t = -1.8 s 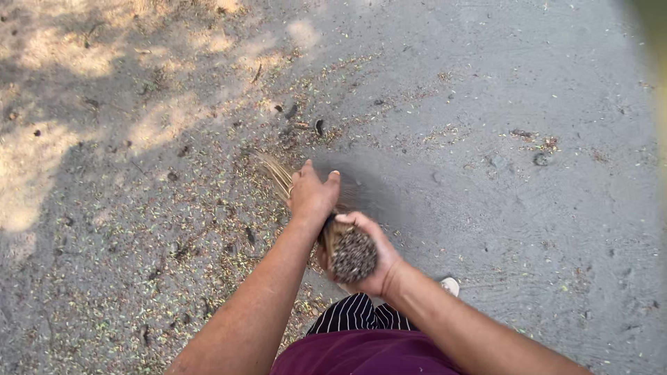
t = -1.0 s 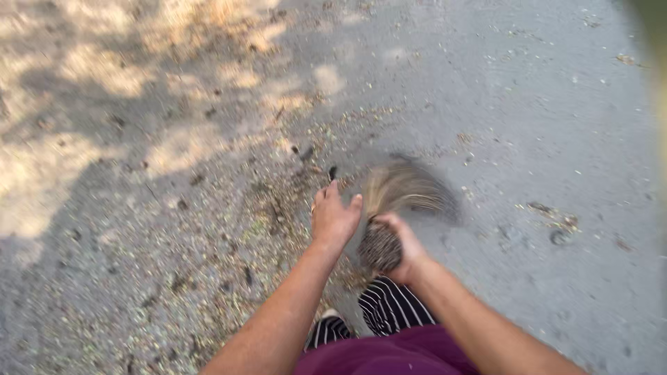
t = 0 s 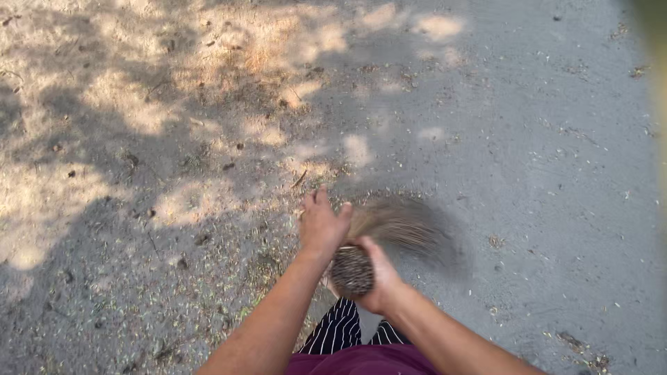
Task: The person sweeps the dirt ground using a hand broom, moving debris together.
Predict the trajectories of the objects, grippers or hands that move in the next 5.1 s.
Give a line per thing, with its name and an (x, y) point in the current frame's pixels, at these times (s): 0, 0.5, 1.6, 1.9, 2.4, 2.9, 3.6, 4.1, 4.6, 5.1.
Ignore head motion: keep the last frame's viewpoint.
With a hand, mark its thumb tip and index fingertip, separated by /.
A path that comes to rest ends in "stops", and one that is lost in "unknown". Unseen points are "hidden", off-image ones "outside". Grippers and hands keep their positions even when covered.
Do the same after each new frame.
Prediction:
stick hand broom: (367, 233) (347, 110) outside outside outside outside outside outside outside outside
left hand: (350, 201)/(321, 180) (335, 118)/(311, 105) outside outside outside outside outside outside outside outside
right hand: (367, 233)/(344, 242) (371, 122)/(354, 135) outside outside outside outside outside outside outside outside

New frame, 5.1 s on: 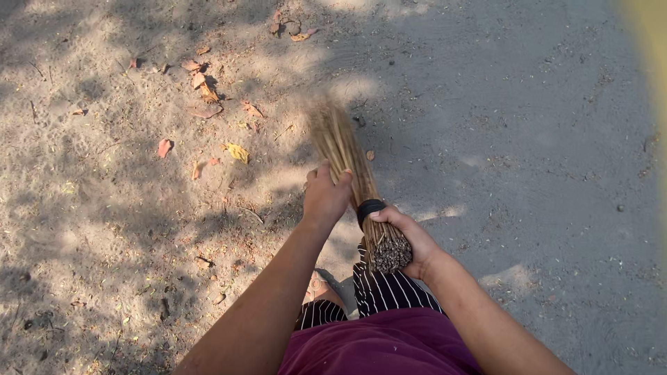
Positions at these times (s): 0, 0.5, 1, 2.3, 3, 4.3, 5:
stick hand broom: (361, 191) (379, 133) (378, 104) (204, 22) outside outside outside
left hand: (347, 172)/(324, 160) (365, 116)/(342, 111) (350, 76)/(323, 76) (207, 26)/(190, 28) outside outside outside
right hand: (378, 216)/(369, 222) (412, 137)/(389, 156) (387, 114)/(381, 128) (228, 17)/(213, 37) outside outside outside

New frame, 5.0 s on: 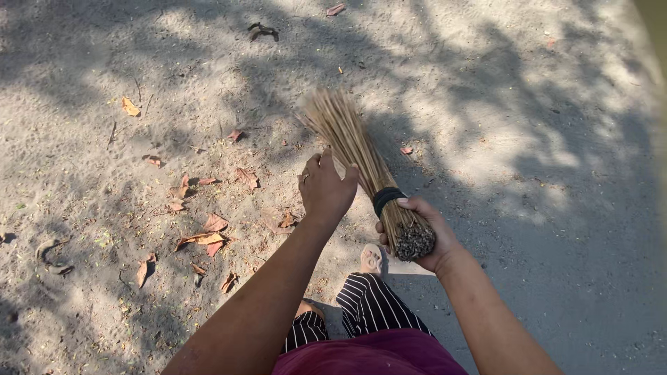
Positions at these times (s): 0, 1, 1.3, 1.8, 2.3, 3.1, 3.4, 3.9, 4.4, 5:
stick hand broom: (373, 179) (421, 70) (384, 13) outside outside outside outside (284, 6) (249, 51) (238, 102)
left hand: (353, 168)/(324, 149) (406, 64)/(378, 52) (361, 19)/(339, 9) outside outside outside outside (252, 47)/(244, 80) (285, 102)/(279, 135) (209, 132)/(210, 166)
right hand: (405, 201)/(386, 211) (429, 83)/(413, 96) (413, 16)/(393, 31) outside outside outside outside outside/(309, 6) (297, 55)/(300, 64) (228, 75)/(246, 89)

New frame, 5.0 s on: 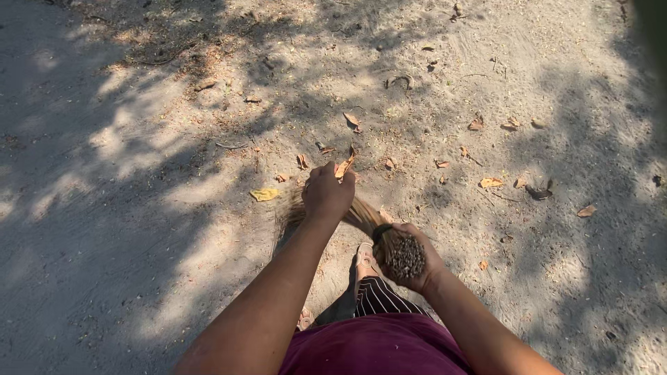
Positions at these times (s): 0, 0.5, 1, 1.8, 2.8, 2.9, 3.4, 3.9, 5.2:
stick hand broom: (369, 221) (322, 168) (314, 156) (184, 151) (219, 34) (227, 9) outside outside outside
left hand: (350, 178)/(330, 166) (306, 158)/(279, 154) (282, 135)/(260, 132) (172, 122)/(155, 119) (177, 14)/(159, 22) (178, 11)/(160, 18) outside outside outside
right hand: (397, 228)/(380, 238) (330, 216)/(319, 228) (343, 154)/(327, 165) (198, 135)/(189, 146) (233, 22)/(227, 39) (235, 10)/(234, 27) outside outside outside

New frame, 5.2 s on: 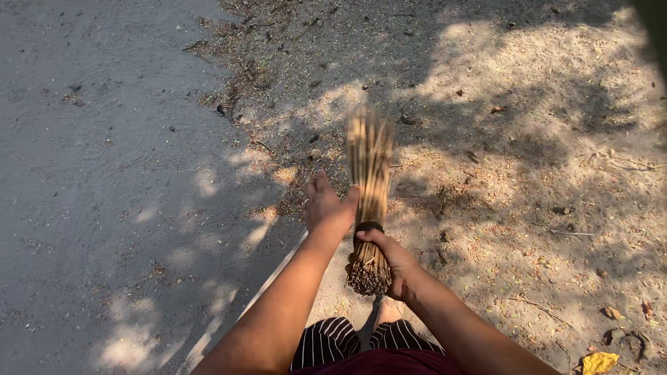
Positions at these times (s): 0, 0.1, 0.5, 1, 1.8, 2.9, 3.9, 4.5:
stick hand broom: (371, 205) (350, 229) (419, 196) (290, 158) (294, 111) (226, 84) (175, 92) (274, 1)
left hand: (356, 191)/(318, 172) (354, 192)/(318, 172) (335, 185)/(309, 165) (271, 139)/(255, 125) (241, 125)/(225, 115) (218, 76)/(203, 67) (184, 78)/(175, 67) (190, 3)/outside
right hand: (362, 236)/(356, 246) (350, 246)/(343, 254) (407, 205)/(404, 207) (285, 169)/(279, 178) (277, 130)/(283, 135) (227, 89)/(224, 97) (177, 90)/(174, 105) (253, 16)/(256, 27)

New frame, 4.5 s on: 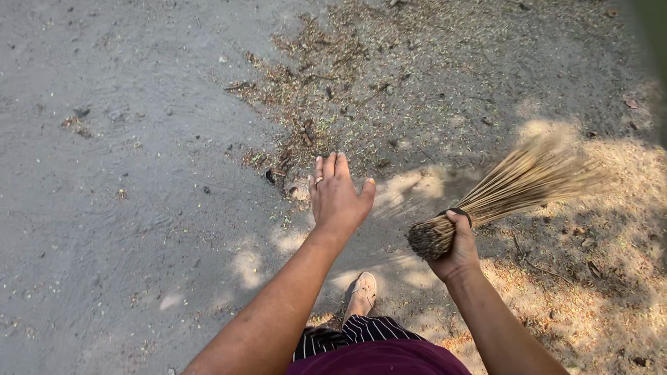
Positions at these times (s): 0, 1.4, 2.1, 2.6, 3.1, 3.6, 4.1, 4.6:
stick hand broom: (488, 203) (260, 145) (286, 90) (306, 100) (332, 22) (345, 77) (286, 58) (269, 112)
left hand: (369, 185)/(338, 155) (282, 103)/(269, 83) (263, 76)/(248, 59) (302, 43)/(286, 28) (333, 20)/(317, 5) (327, 16)/(313, 0) (288, 34)/(282, 15) (257, 58)/(253, 40)
right hand: (448, 211)/(439, 214) (267, 135)/(256, 140) (274, 104)/(269, 114) (332, 96)/(324, 99) (321, 46)/(313, 60) (350, 80)/(344, 94) (275, 72)/(269, 86) (261, 119)/(256, 129)

